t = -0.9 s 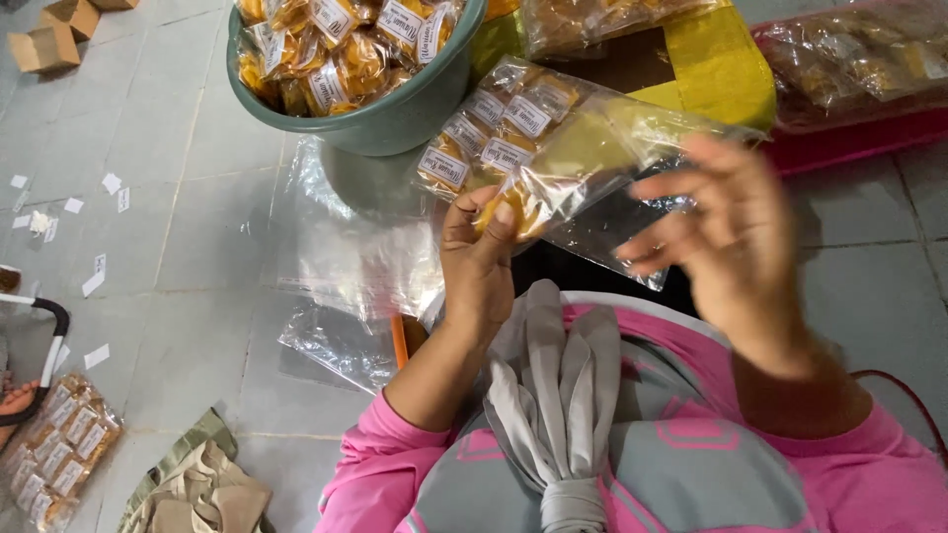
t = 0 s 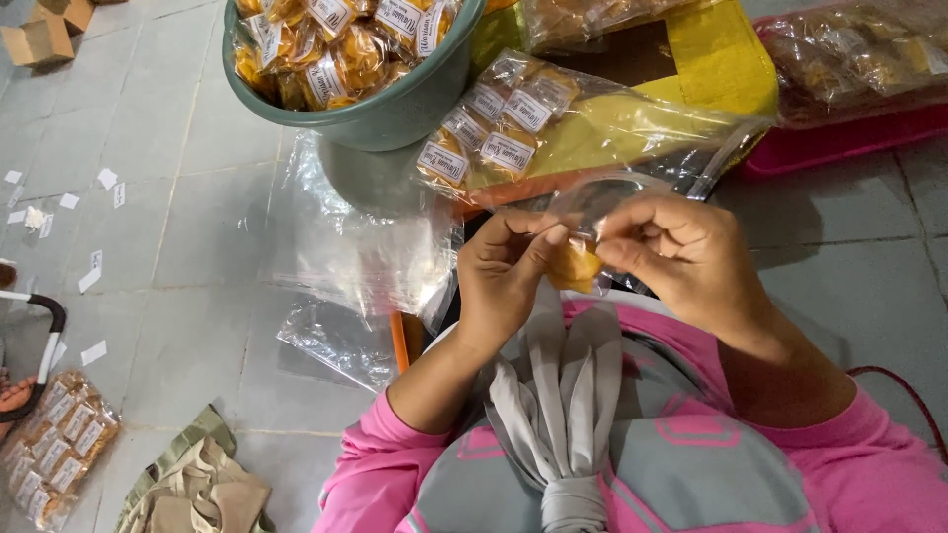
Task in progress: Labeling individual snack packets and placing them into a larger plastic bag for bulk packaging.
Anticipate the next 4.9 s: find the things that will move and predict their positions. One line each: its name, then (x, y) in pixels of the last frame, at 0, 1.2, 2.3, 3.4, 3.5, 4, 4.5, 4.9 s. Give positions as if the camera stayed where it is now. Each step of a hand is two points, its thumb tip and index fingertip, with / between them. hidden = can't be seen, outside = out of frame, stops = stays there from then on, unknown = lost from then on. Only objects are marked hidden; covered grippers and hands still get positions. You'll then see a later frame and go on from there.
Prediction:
small labeled orange snack packet: (573, 259) (547, 222) (648, 190) (487, 183) (488, 182) (487, 183) (493, 183) (506, 165)
large clear bag partly filled with snack packets: (592, 141) (592, 141) (587, 152) (591, 158) (595, 156) (588, 162) (596, 155) (594, 149)
left hand: (566, 231)/(562, 222) (539, 241)/(535, 187) (644, 331)/(665, 243) (508, 206)/(468, 192) (508, 207)/(475, 192) (503, 207)/(489, 194) (509, 203)/(504, 198) (520, 190)/(516, 181)
right hand: (608, 244)/(601, 232) (558, 264)/(545, 233) (692, 194)/(679, 174) (523, 199)/(507, 176) (526, 195)/(519, 166) (506, 207)/(508, 144) (519, 197)/(522, 121) (516, 143)/(532, 97)

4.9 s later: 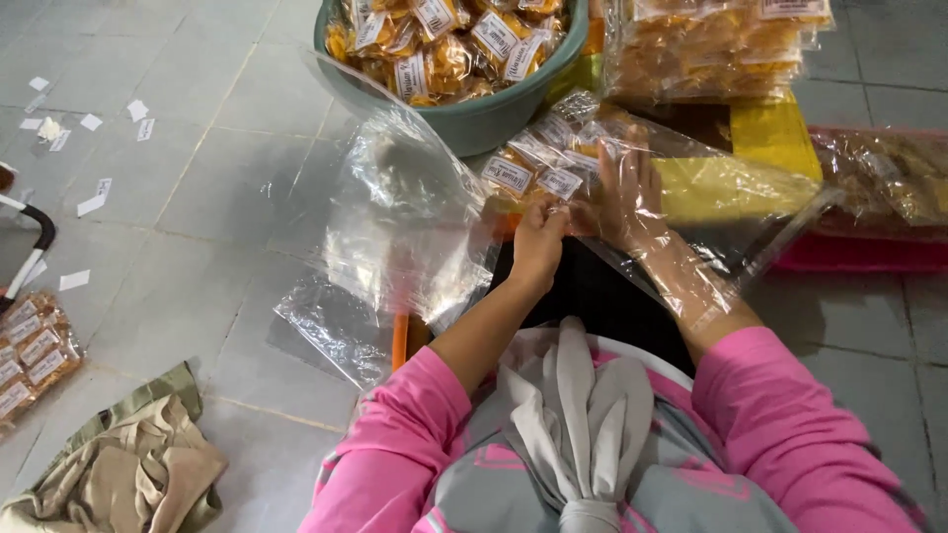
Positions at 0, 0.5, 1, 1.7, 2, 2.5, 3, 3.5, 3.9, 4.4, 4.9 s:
empty clear plastic bag: (403, 192) (403, 192) (403, 192) (400, 221) (394, 235) (372, 241) (391, 233) (309, 237) stops
left hand: (566, 213)/(560, 205) (556, 276)/(547, 238) (565, 310)/(567, 292) (446, 218)/(419, 188) (443, 290)/(414, 274) (424, 216)/(395, 176) (435, 235)/(400, 189) (460, 100)/(450, 127) (506, 36)/outside (503, 66)/(508, 4) (509, 39)/(494, 1)
right hand: (577, 168)/(601, 131) (685, 262)/(686, 218) (686, 315)/(690, 283) (680, 308)/(697, 272) (683, 306)/(696, 272) (684, 307)/(695, 271) (685, 301)/(694, 265) stops

